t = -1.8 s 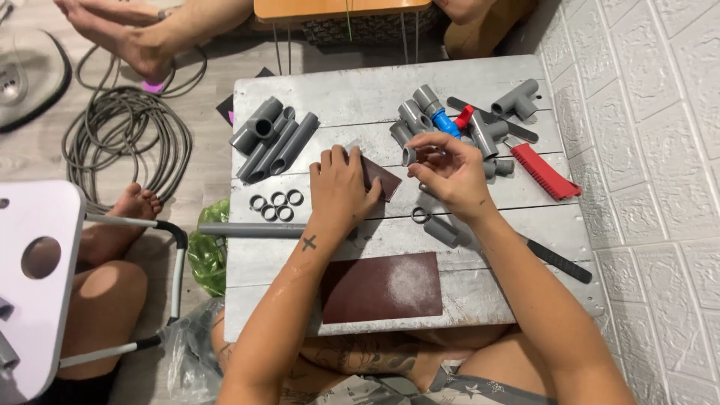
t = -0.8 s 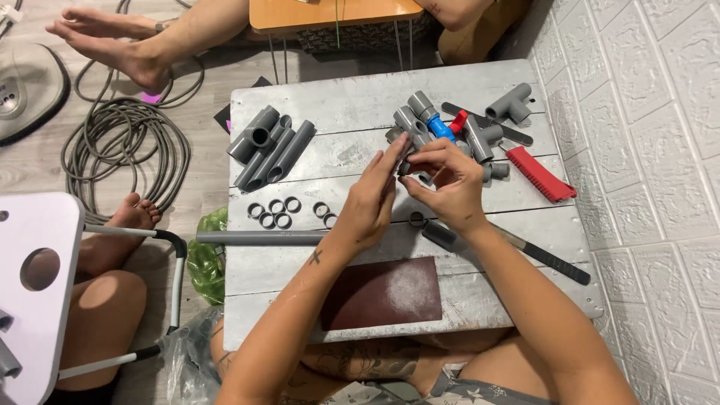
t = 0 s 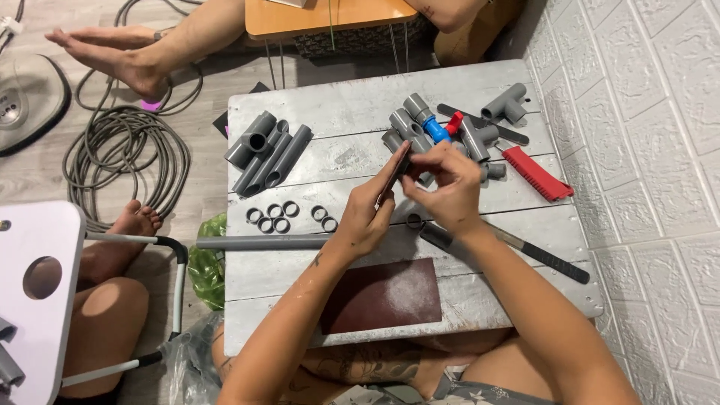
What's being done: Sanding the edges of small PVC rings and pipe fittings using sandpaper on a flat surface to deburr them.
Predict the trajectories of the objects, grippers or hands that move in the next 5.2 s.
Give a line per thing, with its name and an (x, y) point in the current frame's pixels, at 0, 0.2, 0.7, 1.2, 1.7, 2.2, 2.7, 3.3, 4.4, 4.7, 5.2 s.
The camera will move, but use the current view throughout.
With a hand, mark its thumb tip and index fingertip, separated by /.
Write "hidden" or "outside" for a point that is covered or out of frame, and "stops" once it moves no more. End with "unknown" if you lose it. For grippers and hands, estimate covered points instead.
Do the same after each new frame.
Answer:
small grey PVC ring: (405, 171) (405, 171) (397, 184) (396, 185) (398, 183) (396, 182) (395, 184) (404, 164) (398, 172) (401, 171) (417, 166)
small folded brown sandpaper: (397, 170) (395, 174) (393, 174) (394, 171) (397, 168) (398, 166) (398, 164) (397, 164) (404, 159) (406, 161) (377, 180)
left hand: (385, 189)/(402, 142) (386, 196)/(403, 145) (386, 192)/(394, 138) (384, 190)/(392, 136) (386, 192)/(395, 136) (382, 193)/(392, 136) (384, 190)/(391, 135) (384, 191)/(394, 136) (386, 194)/(402, 149) (388, 195)/(400, 156) (377, 179)/(376, 131)
right hand: (396, 175)/(410, 156) (397, 177)/(409, 159) (385, 191)/(396, 171) (388, 192)/(399, 172) (387, 189)/(397, 171) (386, 187)/(395, 170) (387, 190)/(396, 169) (397, 169)/(407, 152) (393, 176)/(400, 160) (395, 174)/(400, 158) (415, 179)/(421, 155)

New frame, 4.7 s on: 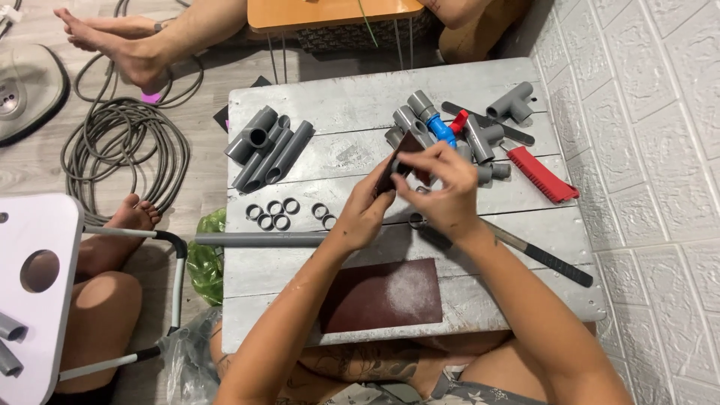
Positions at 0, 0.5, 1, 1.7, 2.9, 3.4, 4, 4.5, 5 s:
small grey PVC ring: (401, 168) (417, 163) (413, 162) (410, 174) (417, 329) (434, 307) (431, 310) (424, 304) (418, 299)
small folded brown sandpaper: (406, 158) (377, 177) (360, 176) (375, 184) (370, 188) stops
left hand: (388, 192)/(400, 152) (377, 176)/(376, 127) (404, 195)/(416, 148) (367, 174)/(384, 169) (407, 329)/(405, 319) (391, 310)/(376, 276) (395, 311)/(377, 275) stops
right hand: (394, 171)/(400, 154) (416, 176)/(421, 151) (410, 178)/(418, 152) (405, 187)/(412, 164) (425, 332)/(419, 324) (427, 318)/(419, 307) (428, 315)/(418, 310) (427, 308)/(410, 305) (420, 300)/(403, 297)

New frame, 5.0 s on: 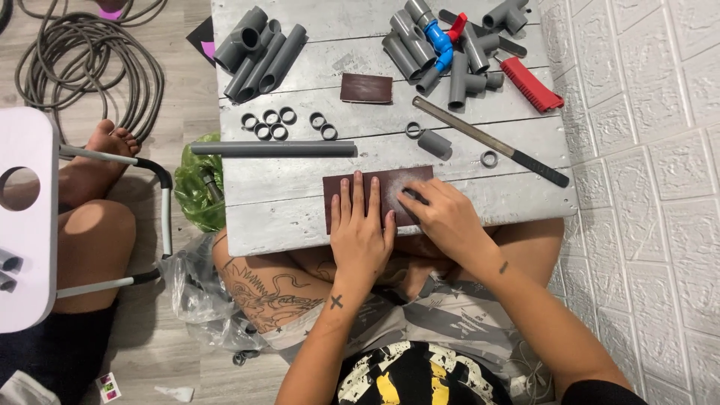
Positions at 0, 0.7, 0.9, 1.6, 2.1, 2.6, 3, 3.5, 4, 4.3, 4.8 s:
small grey PVC ring: (412, 195) (425, 207) (413, 192) (406, 193) (404, 189) (403, 189) (419, 205) (407, 198) (405, 188) (416, 203) (421, 210)
right hand: (414, 195)/(398, 194) (428, 209)/(412, 206) (416, 196)/(399, 193) (407, 195)/(394, 193) (404, 189)/(390, 189) (405, 190)/(387, 189) (422, 207)/(405, 203) (413, 201)/(395, 198) (411, 191)/(393, 188) (422, 207)/(404, 203) (424, 215)/(408, 212)

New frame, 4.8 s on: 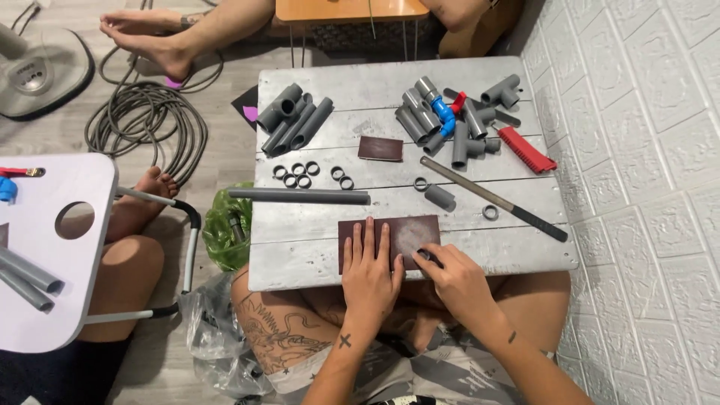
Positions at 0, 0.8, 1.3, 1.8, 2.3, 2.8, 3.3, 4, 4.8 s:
small grey PVC ring: (425, 254) (411, 238) (413, 237) (415, 237) (410, 233) (407, 231) (415, 242) (417, 247) (407, 236)
right hand: (428, 258)/(413, 255) (417, 255)/(402, 237) (416, 254)/(403, 237) (417, 253)/(404, 235) (415, 250)/(401, 231) (414, 248)/(398, 230) (425, 252)/(404, 242) (422, 255)/(405, 250) (416, 243)/(395, 237)

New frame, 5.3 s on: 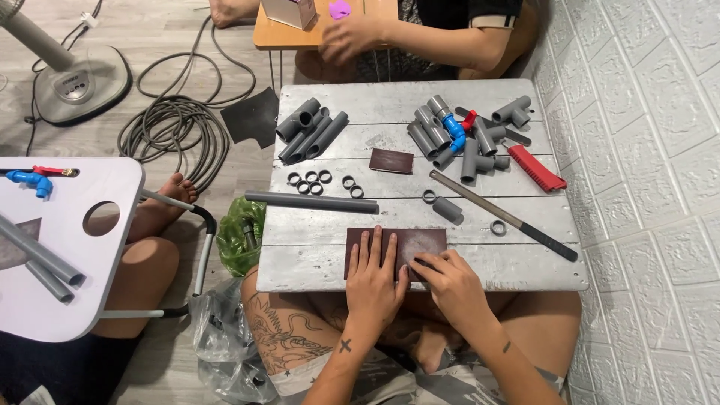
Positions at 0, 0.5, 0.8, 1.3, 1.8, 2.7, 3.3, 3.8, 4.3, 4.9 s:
small grey PVC ring: (422, 261) (425, 263) (419, 252) (427, 266) (432, 271) (421, 254) (422, 248) (424, 255) (454, 298) (455, 292)
right hand: (433, 270)/(409, 261) (435, 270)/(411, 262) (425, 257)/(405, 252) (437, 271)/(415, 263) (439, 285)/(424, 270) (428, 261)/(409, 254) (426, 253)/(411, 246) (423, 262)/(430, 260) (457, 311)/(477, 302) (467, 301)/(464, 274)

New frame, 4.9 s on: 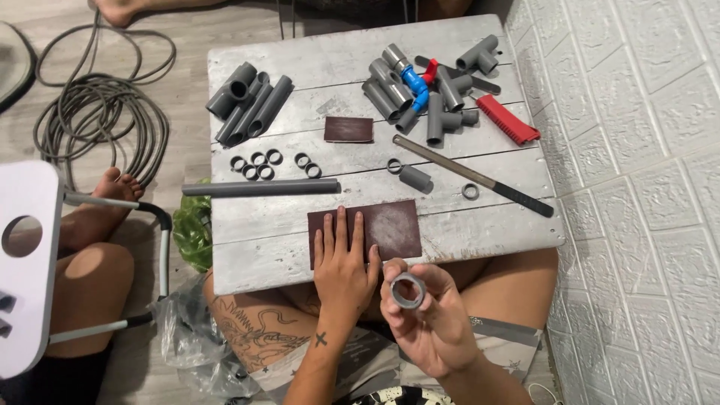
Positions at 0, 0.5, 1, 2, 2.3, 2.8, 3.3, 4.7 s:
small grey PVC ring: (407, 291) (392, 268) (395, 255) (398, 258) (401, 250) (407, 230) (413, 237) (397, 224)
left hand: (374, 248)/(357, 214) (370, 264)/(370, 254) (364, 240)/(377, 243) (398, 271)/(393, 248) (378, 250)/(379, 239) (378, 236)/(368, 208) (385, 240)/(369, 207) (389, 246)/(371, 213)
right hand: (422, 300)/(416, 271) (395, 286)/(401, 260) (399, 265)/(401, 247) (402, 268)/(397, 256) (403, 259)/(398, 242) (404, 232)/(397, 230) (415, 241)/(399, 235) (396, 222)/(385, 222)

